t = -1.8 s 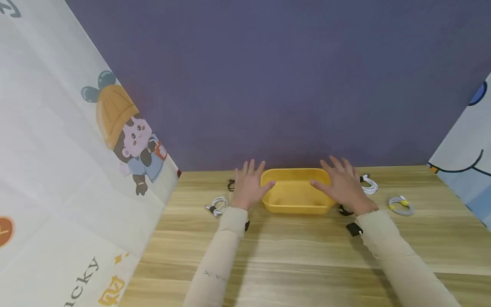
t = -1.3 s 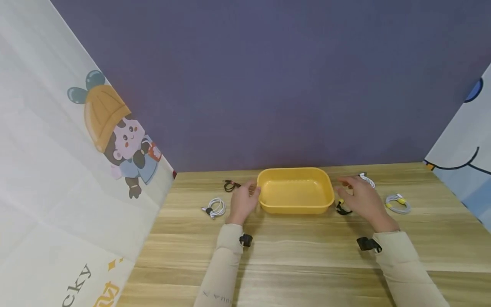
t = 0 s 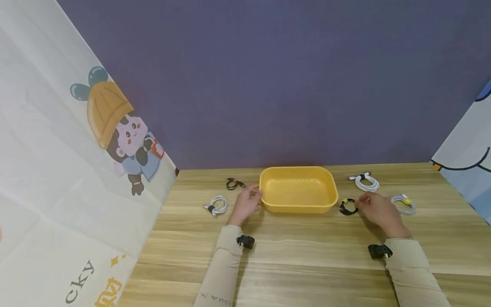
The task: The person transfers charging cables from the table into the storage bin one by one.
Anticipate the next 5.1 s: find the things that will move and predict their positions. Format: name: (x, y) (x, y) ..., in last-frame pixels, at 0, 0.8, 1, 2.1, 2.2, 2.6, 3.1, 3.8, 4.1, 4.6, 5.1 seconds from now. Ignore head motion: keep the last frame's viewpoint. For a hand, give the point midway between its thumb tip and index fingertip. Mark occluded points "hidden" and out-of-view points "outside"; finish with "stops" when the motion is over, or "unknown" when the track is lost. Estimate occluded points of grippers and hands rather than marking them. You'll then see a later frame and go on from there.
black coiled cable with yellow tie: (349, 206) (348, 207) (348, 207) (351, 206) (351, 206) (352, 204) (353, 199) (354, 177) (354, 167) (351, 166) (348, 173)
left hand: (263, 189) (263, 188) (263, 187) (263, 186) (263, 186) (262, 186) (263, 185) (268, 176) (270, 171) (270, 171) (269, 176)
right hand: (362, 203) (362, 211) (361, 210) (364, 206) (363, 205) (364, 201) (366, 195) (366, 173) (364, 163) (362, 162) (360, 169)

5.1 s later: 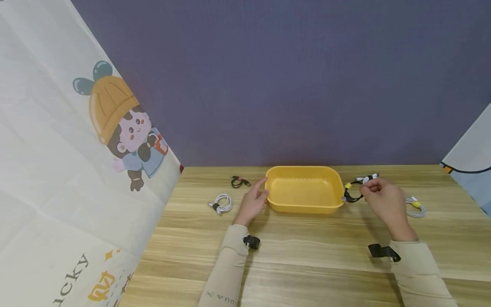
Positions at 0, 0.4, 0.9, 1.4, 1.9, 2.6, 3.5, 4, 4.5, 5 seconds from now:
black coiled cable with yellow tie: (354, 192) (350, 192) (346, 191) (335, 201) (327, 201) (323, 198) (323, 201) stops
right hand: (368, 188) (365, 188) (360, 187) (350, 195) (341, 195) (332, 192) stops

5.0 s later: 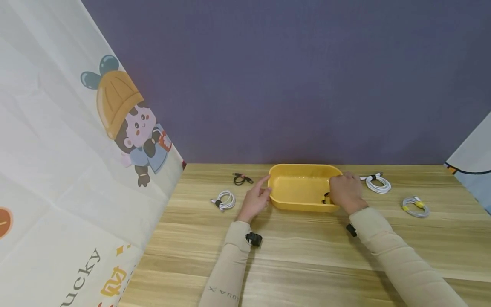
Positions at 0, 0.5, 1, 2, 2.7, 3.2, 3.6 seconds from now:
white coiled cable with black tie: (377, 183) (377, 183) (377, 183) (377, 183) (377, 183) (377, 183) (371, 204)
left hand: (273, 182) (272, 182) (272, 182) (272, 182) (273, 182) (273, 182) (266, 193)
right hand: (337, 191) (337, 193) (334, 188) (364, 181) (376, 184) (378, 186) (379, 210)

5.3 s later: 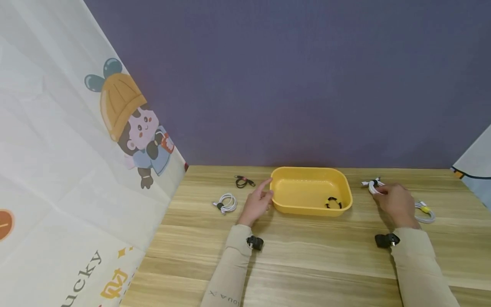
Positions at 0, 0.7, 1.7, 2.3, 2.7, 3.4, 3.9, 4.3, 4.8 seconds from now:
white coiled cable with black tie: (376, 187) (374, 184) (368, 175) (360, 174) (352, 174) (342, 175) (336, 176) (334, 178) (332, 181)
right hand: (381, 193) (379, 191) (375, 182) (367, 181) (359, 181) (347, 183) (342, 184) (339, 185) (337, 188)

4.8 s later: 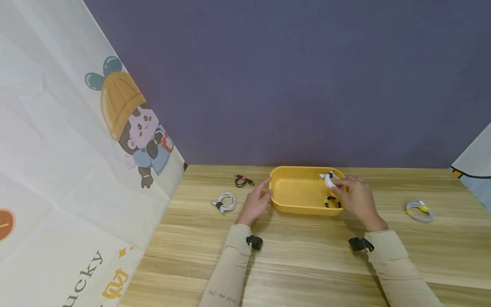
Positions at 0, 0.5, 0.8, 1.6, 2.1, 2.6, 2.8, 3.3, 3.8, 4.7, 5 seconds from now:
white coiled cable with black tie: (331, 180) (328, 182) (326, 184) (324, 184) (322, 185) (321, 187) stops
right hand: (336, 187) (333, 190) (331, 191) (328, 190) (325, 191) (324, 193) (322, 193) (320, 195) (317, 194) (321, 197) (322, 196)

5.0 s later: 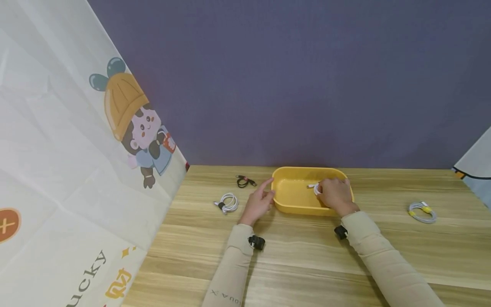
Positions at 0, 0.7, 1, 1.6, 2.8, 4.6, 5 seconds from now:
right hand: (325, 196) (325, 197) (327, 191) (362, 183) (426, 196) (444, 229) (440, 225)

